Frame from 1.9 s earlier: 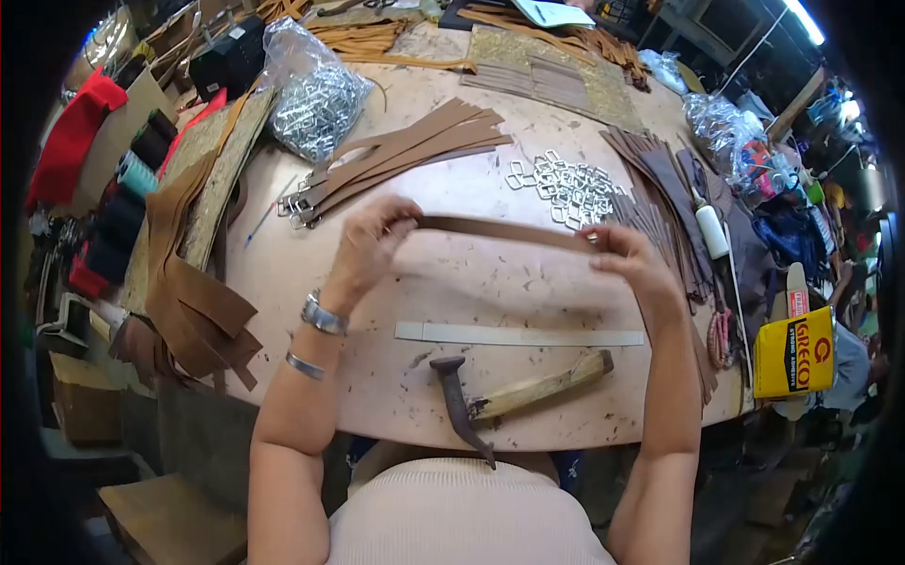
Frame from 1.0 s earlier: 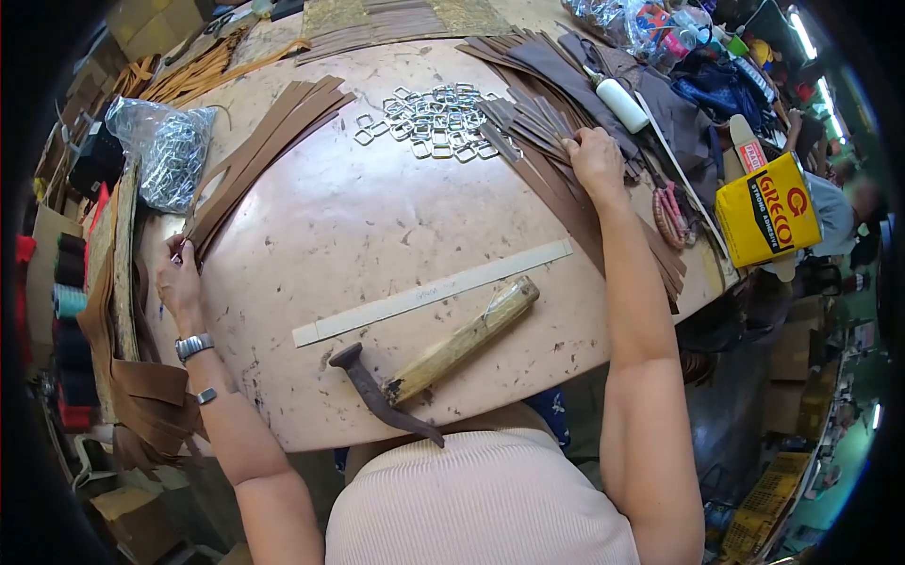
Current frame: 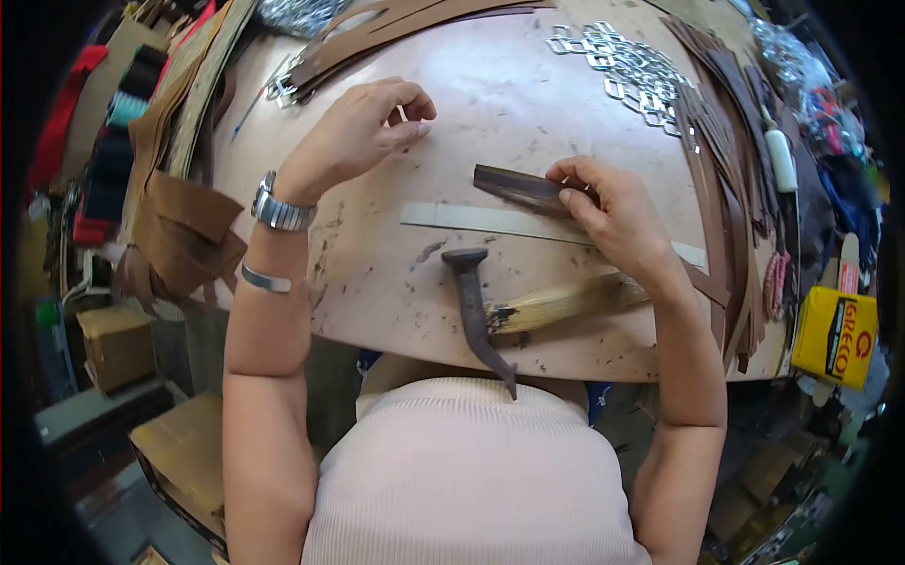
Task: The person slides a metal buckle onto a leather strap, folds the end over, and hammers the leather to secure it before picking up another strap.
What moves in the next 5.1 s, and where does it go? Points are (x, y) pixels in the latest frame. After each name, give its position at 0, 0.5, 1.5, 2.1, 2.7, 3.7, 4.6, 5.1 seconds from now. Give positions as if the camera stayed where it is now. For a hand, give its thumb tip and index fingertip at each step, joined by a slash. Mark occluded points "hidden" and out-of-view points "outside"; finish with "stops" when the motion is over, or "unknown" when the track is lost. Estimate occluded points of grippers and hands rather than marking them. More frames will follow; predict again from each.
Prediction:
brown leather strap: (622, 226) (543, 196) (534, 201) (530, 203) (571, 217) (655, 217) (617, 219) (613, 218)
rectangular metal buckle: hidden hidden hidden hidden hidden (553, 79) (564, 146) (568, 168)
left hand: (421, 127)/(426, 115) (405, 155)/(399, 145) (409, 179)/(399, 145) (407, 176)/(393, 147) (411, 181)/(402, 148) (548, 80)/(544, 83) (556, 154)/(567, 129) (546, 136)/(559, 134)
right hand: (570, 192)/(557, 177) (496, 181)/(486, 172) (489, 187)/(487, 177) (455, 185)/(463, 181) (450, 183)/(455, 178) (650, 141)/(646, 143) (595, 173)/(587, 180) (581, 169)/(573, 173)

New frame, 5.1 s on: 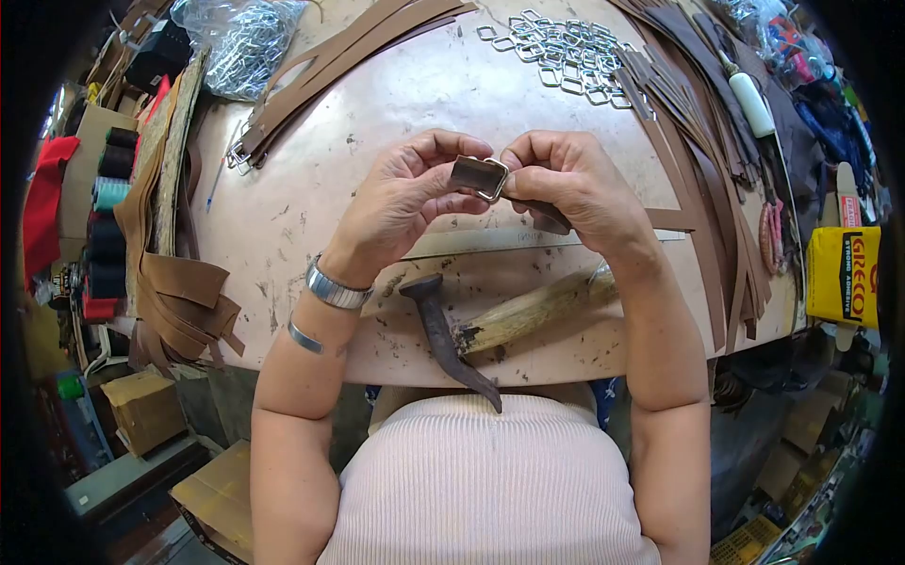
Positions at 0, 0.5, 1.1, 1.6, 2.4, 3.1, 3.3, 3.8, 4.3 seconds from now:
brown leather strap: (552, 219) (548, 222) (548, 226) (547, 225) (547, 221) (559, 213) (556, 215) (553, 217) (538, 162)
rectangular metal buckle: (492, 179) (481, 181) (490, 186) (488, 179) (476, 176) (453, 166) (453, 168) (452, 167) (411, 156)
left hand: (459, 155)/(478, 147) (465, 169)/(479, 156) (465, 170)/(478, 159) (482, 174)/(480, 161) (481, 186)/(469, 179) (470, 172)/(453, 143) (470, 175)/(457, 140) (474, 168)/(463, 147) (416, 154)/(411, 149)
right hand: (505, 177)/(501, 183) (500, 184)/(496, 188) (497, 189)/(493, 193) (494, 182)/(492, 188) (495, 183)/(496, 186) (525, 185)/(518, 183) (521, 184)/(516, 184) (509, 182)/(507, 187) (553, 144)/(556, 126)

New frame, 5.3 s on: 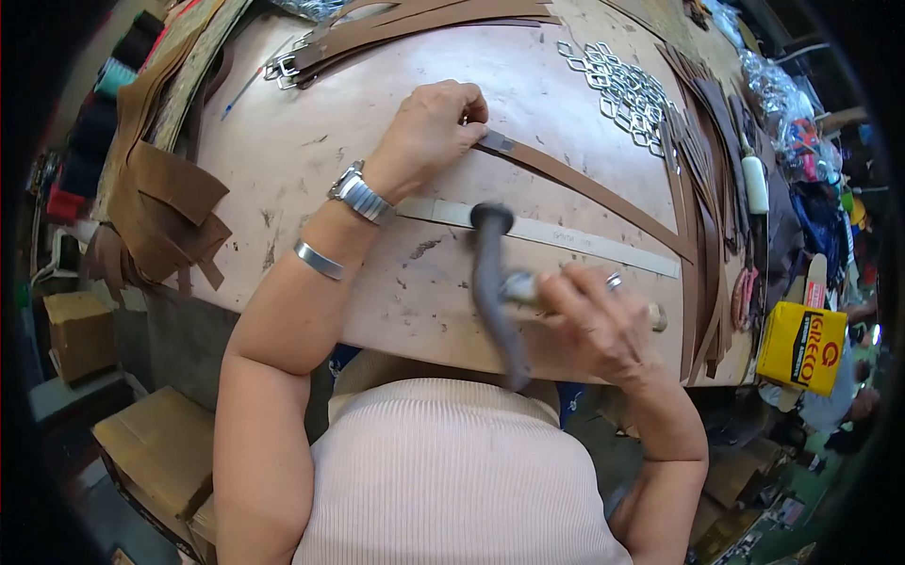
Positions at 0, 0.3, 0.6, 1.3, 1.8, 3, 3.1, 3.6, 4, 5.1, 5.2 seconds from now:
cobbler's hammer with wooden handle: (534, 291) (577, 150) (546, 146) (557, 126) (565, 221) (515, 307) stops
brown leather strap: (591, 189) (577, 179) (569, 177) (577, 183) (592, 192) (419, 13) (418, 14) (403, 27) stops
rectangular metal buckle: (465, 127) hidden hidden hidden (467, 123) (323, 55) (327, 50) hidden hidden (338, 87) (338, 87)
brown leather strap: hidden hidden hidden hidden hidden (703, 256) (702, 256) (709, 249) (698, 229) (672, 244) (662, 245)
rectangular metal buckle: hidden hidden hidden hidden hidden hidden hidden hidden (550, 95) (521, 110) (503, 117)
left hand: (478, 124)/(476, 115) (474, 114)/(476, 106) (473, 112)/(475, 101) (474, 108)/(478, 99) (481, 125)/(482, 110) (327, 53)/(330, 45) (327, 49)/(328, 41) (586, 114)/(593, 104) (482, 90)/(492, 67) (524, 101)/(515, 103) (503, 105)/(497, 113)
right hand: (561, 307)/(549, 267) (597, 184)/(583, 131) (574, 172)/(558, 120) (580, 154)/(561, 104) (576, 246)/(562, 198) (683, 187)/(689, 185) (676, 184)/(685, 182) (691, 184)/(696, 174) (684, 182)/(689, 162) (643, 184)/(634, 174) (625, 186)/(614, 178)

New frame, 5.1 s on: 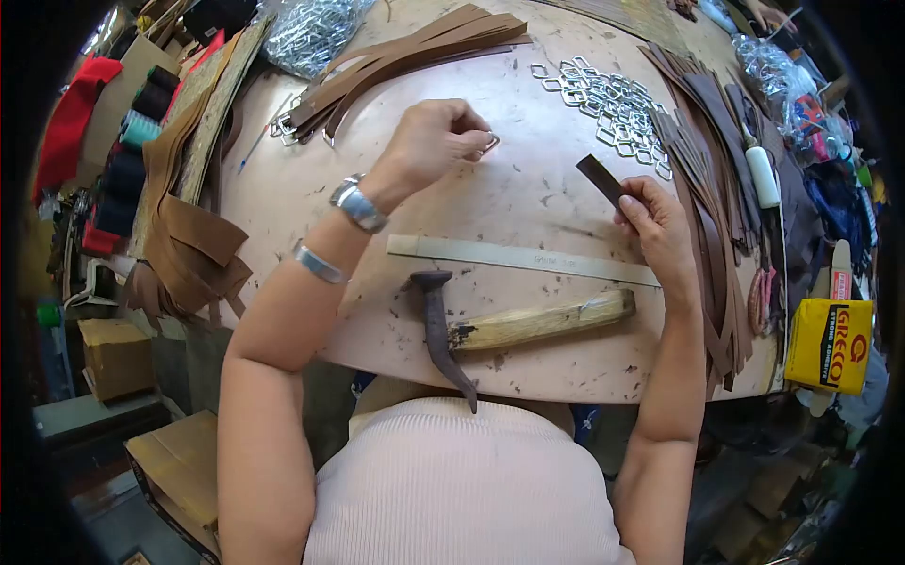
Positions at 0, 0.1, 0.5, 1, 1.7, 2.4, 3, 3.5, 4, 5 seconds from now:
brown leather strap: (662, 254) (646, 257) (555, 241) (506, 236) (501, 234) (500, 235) (509, 235) (516, 235) (500, 234) (508, 240)
rectangular metal buckle: (488, 143) (467, 153) (402, 188) (387, 198) (380, 203) (385, 200) (384, 201) (408, 171) (442, 194) (459, 194)
left hand: (489, 134)/(484, 136) (464, 143)/(464, 150) (404, 177)/(404, 180) (390, 187)/(388, 188) (385, 187)/(389, 190) (395, 214)/(382, 189) (396, 212)/(384, 190) (400, 161)/(415, 150) (422, 182)/(444, 172) (450, 187)/(452, 174)
right hand: (624, 196)/(615, 187) (602, 202)/(591, 194) (486, 219)/(481, 208) (444, 219)/(440, 211) (437, 220)/(436, 214) (430, 221)/(437, 210) (431, 221)/(437, 217) (468, 195)/(474, 201) (458, 198)/(455, 203) (462, 199)/(462, 204)

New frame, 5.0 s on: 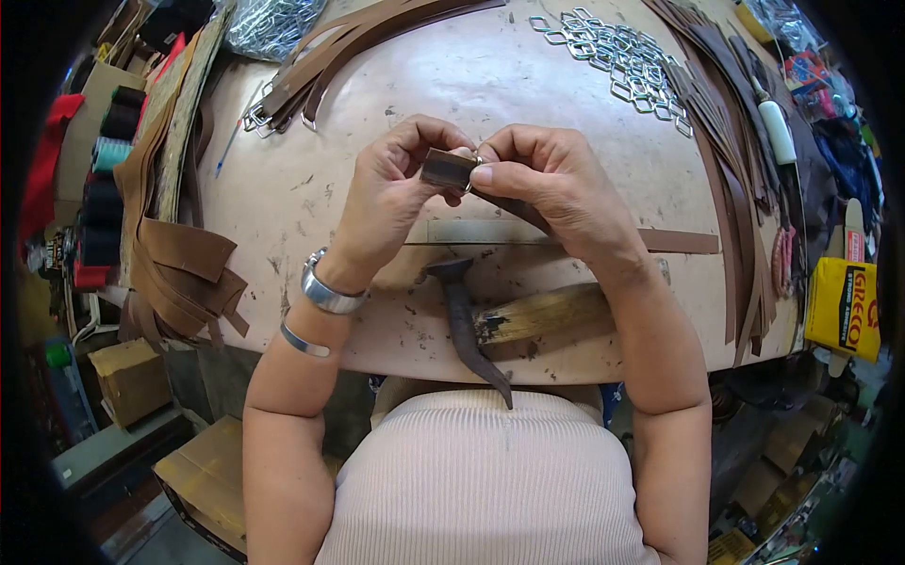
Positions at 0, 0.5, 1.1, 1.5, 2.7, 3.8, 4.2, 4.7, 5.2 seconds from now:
cobbler's hammer with wooden handle: (523, 318) (523, 318) (523, 318) (523, 318) (523, 318) (564, 169) (545, 154) (543, 161) (560, 323)
brown leather strap: (537, 219) (539, 219) (566, 216) (571, 201) (600, 197) (565, 182) (567, 184) (567, 198) (596, 200)
rectangular metal buckle: (472, 169) (465, 169) (460, 157) (455, 163) (457, 164) (449, 169) stops
left hand: (461, 162)/(460, 145) (464, 181)/(460, 174) (477, 168)/(471, 143) (472, 166)/(471, 152) (471, 168)/(470, 155) (455, 181)/(452, 161) (455, 181)/(450, 157) (454, 183)/(449, 158) (465, 177)/(467, 147)
right hand: (478, 175)/(477, 180) (486, 181)/(472, 179) (518, 185)/(503, 183) (524, 183)/(512, 181) (526, 155)/(535, 140) (569, 194)/(549, 154) (567, 178)/(528, 115) (570, 183)/(526, 131) (561, 345)/(535, 327)

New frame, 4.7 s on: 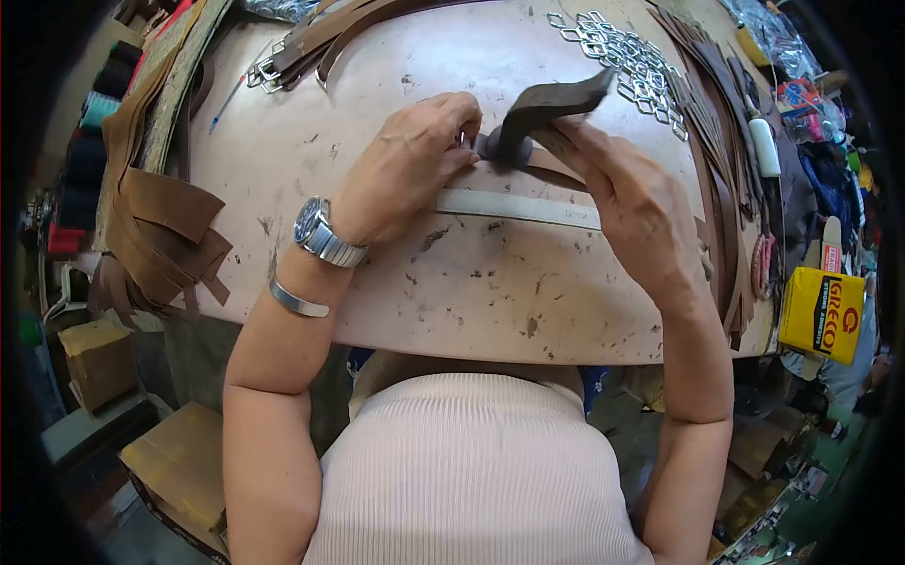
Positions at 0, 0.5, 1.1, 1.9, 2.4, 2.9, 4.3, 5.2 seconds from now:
cobbler's hammer with wooden handle: (560, 141) (562, 300) (553, 305) stops
brown leather strap: (571, 182) (599, 188) (554, 118) outside outside hidden hidden hidden
rectangular metal buckle: (465, 140) (467, 140) (421, 94) (292, 68) (295, 69) hidden hidden hidden
brown leather strap: hidden hidden hidden (741, 227) (736, 219) (674, 153) (537, 188) (641, 197)
left hand: (469, 153)/(469, 128) (481, 149)/(486, 120) (450, 101)/(455, 80) (301, 58)/(300, 48) (314, 45)/(320, 28) (382, 105)/(379, 98) (403, 161)/(378, 128) (438, 123)/(424, 110)
right hand: (589, 161)/(560, 105) (568, 319)/(551, 295) (681, 178)/(671, 148) (730, 166)/(733, 165) (721, 168)/(731, 164) (646, 131)/(640, 115) (448, 171)/(455, 171) (568, 124)/(569, 128)

